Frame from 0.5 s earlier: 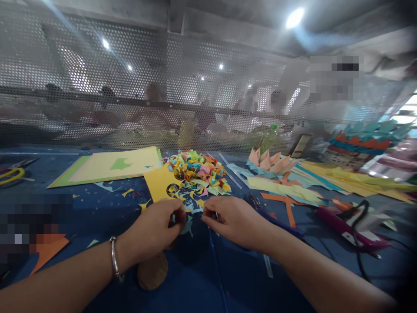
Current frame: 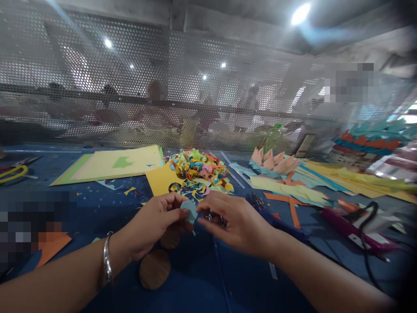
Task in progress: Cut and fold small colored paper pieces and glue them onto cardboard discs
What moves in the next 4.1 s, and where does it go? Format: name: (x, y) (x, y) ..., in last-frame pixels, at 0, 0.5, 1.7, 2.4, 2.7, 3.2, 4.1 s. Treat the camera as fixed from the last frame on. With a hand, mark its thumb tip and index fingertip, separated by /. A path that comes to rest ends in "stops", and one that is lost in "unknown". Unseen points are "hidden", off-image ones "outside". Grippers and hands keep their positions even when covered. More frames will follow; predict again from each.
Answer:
small light blue paper piece: (189, 210) (194, 214) stops
left hand: (198, 210)/(192, 210) (200, 212)/(197, 219) (199, 219)/(200, 220) (196, 221)/(192, 230) (195, 221)/(186, 232) (192, 224)/(187, 234) (199, 221)/(190, 221)
right hand: (203, 219)/(199, 216) (203, 220)/(200, 224) (201, 217)/(202, 221) (201, 220)/(203, 224) (202, 221)/(204, 225) (204, 221)/(203, 222) (203, 214)/(202, 219)

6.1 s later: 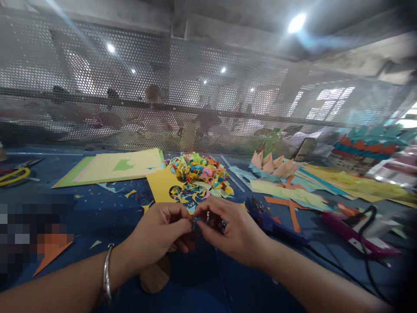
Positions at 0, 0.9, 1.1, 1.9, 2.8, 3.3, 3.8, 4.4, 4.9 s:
small light blue paper piece: (195, 221) (195, 222) (195, 224) (190, 247) stops
yellow paper sheet with cutouts: (162, 185) (162, 185) (162, 185) (162, 185) (160, 178) (168, 173) (173, 175) (173, 173) (171, 172)
large brown cardboard disc: (155, 273) (155, 273) (155, 273) (155, 273) (155, 273) (155, 273) (153, 273) (185, 205) (187, 201)
left hand: (194, 227)/(192, 231) (200, 227)/(196, 233) (198, 233)/(197, 238) (162, 182)/(162, 177) (163, 179)/(156, 167) (170, 181)/(175, 176) (176, 184)/(182, 181) (176, 186)/(186, 183) (181, 190)/(189, 185)
right hand: (202, 226)/(199, 224) (204, 224)/(205, 229) (203, 225)/(204, 229) (209, 243)/(207, 245) (204, 231)/(202, 234) (165, 295)/(155, 256) (160, 296)/(151, 263) (190, 216)/(191, 197) (191, 211)/(194, 194)

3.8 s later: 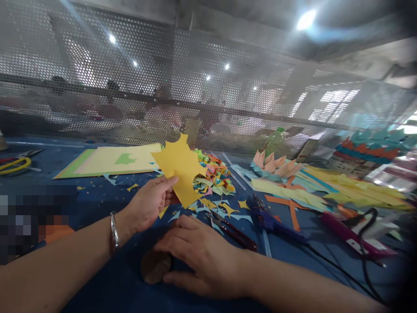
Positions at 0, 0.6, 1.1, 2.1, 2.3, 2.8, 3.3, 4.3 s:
yellow paper sheet with cutouts: (179, 169) (180, 167) (178, 165) (180, 170) (181, 177) (187, 193) (191, 185) (182, 192)
large brown cardboard disc: (156, 265) (189, 200) (191, 196) (192, 200) (196, 196) (202, 193) (201, 191) (192, 203)
left hand: (180, 179)/(186, 176) (180, 181)/(189, 178) (185, 185)/(193, 180) (188, 187)/(193, 192) (183, 187)/(187, 197) (182, 193)/(186, 197) unknown
right hand: (164, 287)/(154, 255) (193, 211)/(195, 192) (195, 206)/(198, 189) (202, 202)/(200, 195) (206, 197)/(207, 195) (208, 195)/(214, 198) (208, 194)/(215, 190) (201, 206)/(203, 198)

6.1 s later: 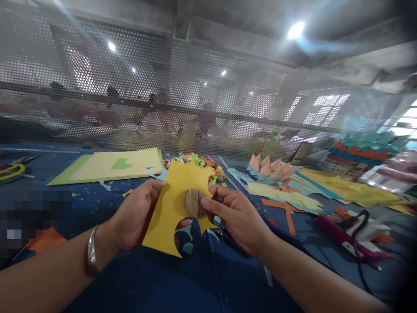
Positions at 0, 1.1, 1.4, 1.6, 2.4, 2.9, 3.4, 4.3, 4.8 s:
yellow paper sheet with cutouts: (180, 203) (188, 182) (175, 182) (172, 183) (181, 187) (181, 184) (175, 182) (180, 186) (183, 183)
large brown cardboard disc: (195, 203) (197, 194) (182, 194) (179, 194) (189, 196) (190, 195) (183, 192) (191, 196) (190, 197)
small dark-handled scissors: (228, 238) (228, 238) (228, 238) (216, 222) (207, 200) (208, 199) (209, 197) (206, 189) (207, 192)
left hand: (176, 191)/(190, 202) (207, 197)/(192, 188) (189, 192)/(179, 184) (184, 191)/(175, 182) (193, 192)/(182, 183) (196, 190)/(189, 183) (190, 186)/(178, 179) (195, 191)/(183, 182) (194, 192)/(182, 185)
right hand: (201, 200)/(206, 207) (209, 192)/(214, 199) (214, 220)/(216, 224) (227, 231)/(226, 233) (211, 209)/(215, 213) (203, 196)/(202, 205) (209, 192)/(205, 204) (208, 191)/(206, 206) (209, 195)/(212, 214)

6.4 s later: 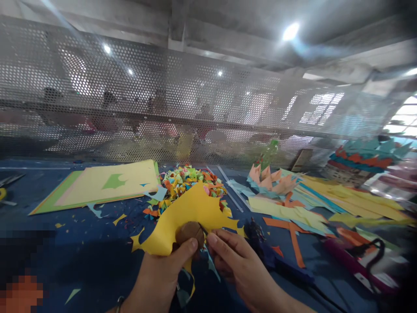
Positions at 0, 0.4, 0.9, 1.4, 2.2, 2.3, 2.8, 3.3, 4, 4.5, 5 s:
yellow paper sheet with cutouts: (189, 216) (186, 216) (185, 215) (187, 216) (191, 220) (190, 220) (193, 226) (184, 221) (198, 220) (193, 212) (202, 221)
large brown cardboard disc: (190, 237) (189, 235) (189, 236) (189, 238) (190, 243) (189, 244) (192, 252) (186, 243) (198, 251) (190, 239) (201, 256)
small dark-handled scissors: (208, 237) (207, 234) (206, 234) (206, 235) (208, 240) (206, 241) (208, 245) (210, 248) (222, 246) (212, 241) (217, 245)
left hand: (197, 236)/(185, 219) (196, 238)/(188, 230) (191, 241)/(188, 247) (192, 244)/(190, 240) (192, 252)/(189, 251) (191, 253)/(187, 251) (193, 261)/(194, 254) (194, 251)/(191, 247) (207, 251)/(208, 245) (196, 238)/(199, 234) (211, 258)/(213, 263)
right hand: (208, 233)/(216, 255) (209, 233)/(214, 254) (208, 233)/(216, 255) (207, 236)/(217, 257) (207, 239)/(218, 260) (207, 240)/(220, 261) (210, 246)/(222, 265) (210, 253)/(224, 266) (209, 253)/(215, 257) (214, 241)/(215, 261) (215, 245)/(222, 268)

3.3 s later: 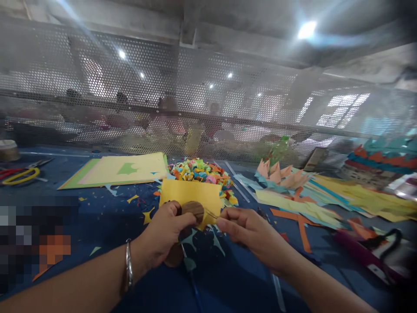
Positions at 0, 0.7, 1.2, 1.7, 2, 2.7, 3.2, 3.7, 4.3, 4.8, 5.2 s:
yellow paper sheet with cutouts: (191, 196) (204, 193) (200, 187) (208, 192) (209, 190) (212, 193) (216, 198) (216, 224) (217, 223) (223, 229) (223, 229)
large brown cardboard disc: (192, 214) (203, 217) (196, 209) (206, 219) (206, 218) (200, 215) (200, 217) (200, 219) (201, 220) (203, 224) (208, 225)
small dark-handled scissors: (214, 217) (225, 214) (217, 212) (220, 214) (220, 214) (218, 215) (217, 216) (217, 216) (217, 216) (219, 218) (227, 211)
left hand: (199, 220)/(197, 217) (211, 216)/(212, 214) (201, 206)/(204, 206) (215, 221)/(216, 226) (213, 220)/(214, 230) (207, 215)/(208, 219) (210, 219)/(209, 224) (209, 223)/(211, 233) (211, 223)/(208, 235) (211, 231)/(211, 235) (217, 227)/(209, 230)
right hand: (214, 219)/(226, 234) (213, 218)/(219, 225) (218, 210)/(218, 230) (219, 211)/(224, 235) (219, 211)/(228, 237) (218, 212)/(227, 236) (217, 212)/(228, 238) (216, 213)/(227, 237) (216, 213)/(228, 237) (218, 211)/(222, 228) (213, 219)/(218, 222)

